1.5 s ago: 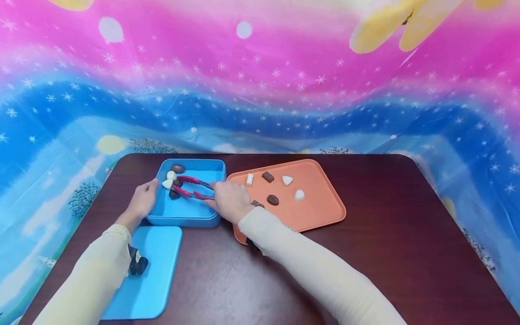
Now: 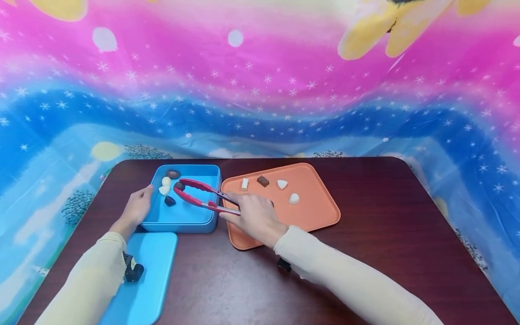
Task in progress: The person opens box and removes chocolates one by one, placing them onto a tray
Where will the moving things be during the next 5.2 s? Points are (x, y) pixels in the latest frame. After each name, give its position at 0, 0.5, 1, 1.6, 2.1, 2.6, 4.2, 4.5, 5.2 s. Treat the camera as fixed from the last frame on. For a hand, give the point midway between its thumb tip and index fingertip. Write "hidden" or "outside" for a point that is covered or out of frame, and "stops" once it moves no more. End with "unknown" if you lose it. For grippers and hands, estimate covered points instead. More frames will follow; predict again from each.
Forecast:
red-tipped metal tongs: (211, 197) (227, 202) (247, 208) (282, 219) (313, 212) (330, 201) (312, 197) (294, 201) (246, 209)
round dark chocolate: (180, 187) (193, 189) (212, 194) (244, 202) (277, 191) (297, 183) stops
right hand: (223, 204) (240, 210) (261, 217) (295, 228) (328, 223) (342, 209) (325, 204) (304, 210) (256, 217)

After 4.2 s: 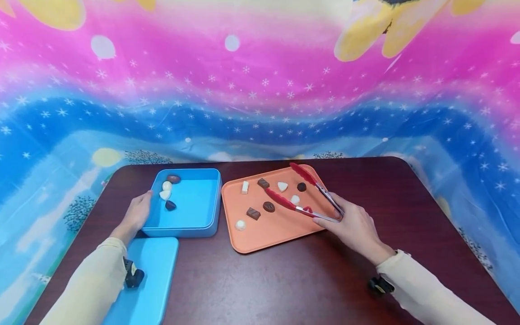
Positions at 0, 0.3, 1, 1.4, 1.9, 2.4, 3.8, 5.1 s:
red-tipped metal tongs: (312, 199) (294, 203) (246, 212) (232, 209) (212, 208) (198, 205) (195, 207) (220, 206)
ridged dark chocolate: (171, 206) (171, 206) (171, 206) (171, 206) (171, 206) (171, 206) (169, 200) (185, 192)
right hand: (325, 205) (304, 212) (257, 219) (240, 218) (219, 212) (206, 210) (204, 213) (233, 214)

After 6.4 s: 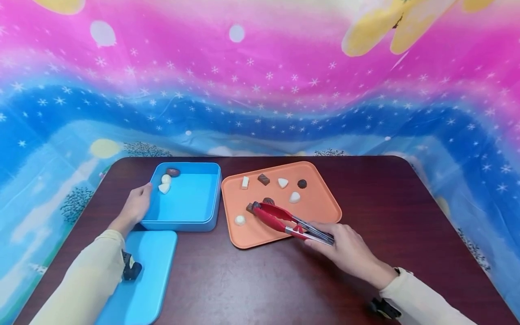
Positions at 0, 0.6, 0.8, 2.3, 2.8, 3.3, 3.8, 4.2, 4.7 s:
red-tipped metal tongs: (294, 226) (297, 238) (297, 236) (257, 209) (220, 202) (204, 191) (199, 193) (196, 192) (191, 194)
ridged dark chocolate: (256, 206) (256, 225) (257, 225) stops
right hand: (309, 233) (310, 245) (310, 242) (267, 214) (229, 207) (211, 198) (210, 196) (206, 197) (201, 198)

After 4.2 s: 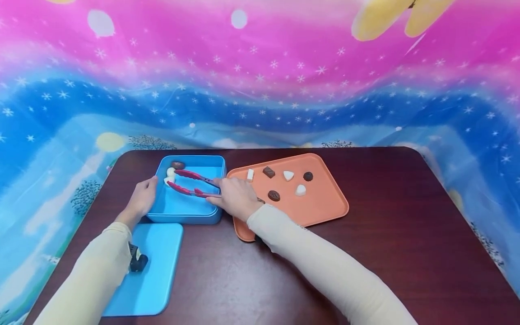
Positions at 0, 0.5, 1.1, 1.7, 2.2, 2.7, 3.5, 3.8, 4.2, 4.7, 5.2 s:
red-tipped metal tongs: (201, 186) (195, 188) (194, 189) (194, 187) (197, 181) (207, 185) (239, 190) (253, 192) (269, 193) (290, 197) (306, 205)
white heart-shaped chocolate: (169, 180) (169, 180) (167, 182) (168, 180) (165, 167) (175, 172) (203, 175) (216, 176) (230, 175) (251, 177) (268, 185)
right hand: (211, 191) (205, 192) (205, 194) (204, 193) (205, 187) (219, 192) (250, 197) (265, 200) (280, 201) (303, 205) (320, 214)

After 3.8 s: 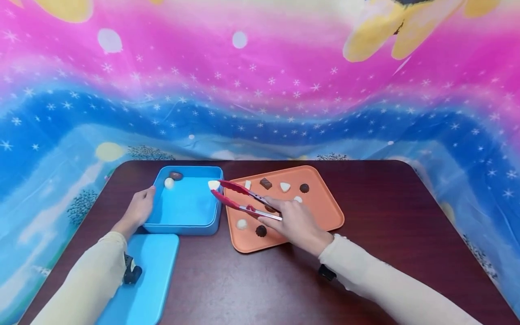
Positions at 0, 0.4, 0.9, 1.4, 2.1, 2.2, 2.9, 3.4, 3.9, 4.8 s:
red-tipped metal tongs: (250, 201) (265, 202) (286, 207) (302, 215) (320, 234) (320, 235) (320, 236) (320, 236) (321, 233) (299, 217)
white heart-shaped chocolate: (214, 185) (228, 184) (248, 187) (265, 194) (278, 216) (278, 217) stops
right hand: (262, 209) (277, 210) (299, 214) (316, 223) (331, 242) (331, 243) (331, 245) (331, 245) (334, 239) (310, 223)

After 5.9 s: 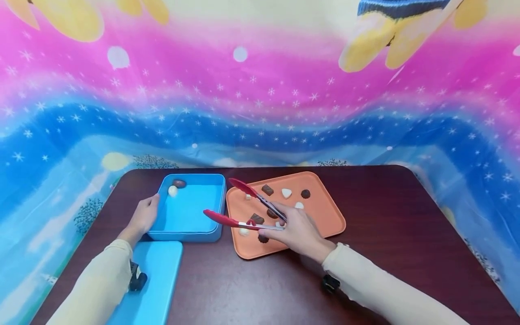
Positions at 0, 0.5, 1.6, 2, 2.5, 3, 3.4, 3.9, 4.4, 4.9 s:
red-tipped metal tongs: (256, 212) (234, 209) (209, 192) (202, 192) (201, 193) (199, 192) (200, 192) (198, 194) (200, 194) (208, 192)
right hand: (265, 222) (242, 214) (216, 196) (212, 197) (210, 199) (209, 199) (209, 198) (209, 199) (211, 199) (220, 199)

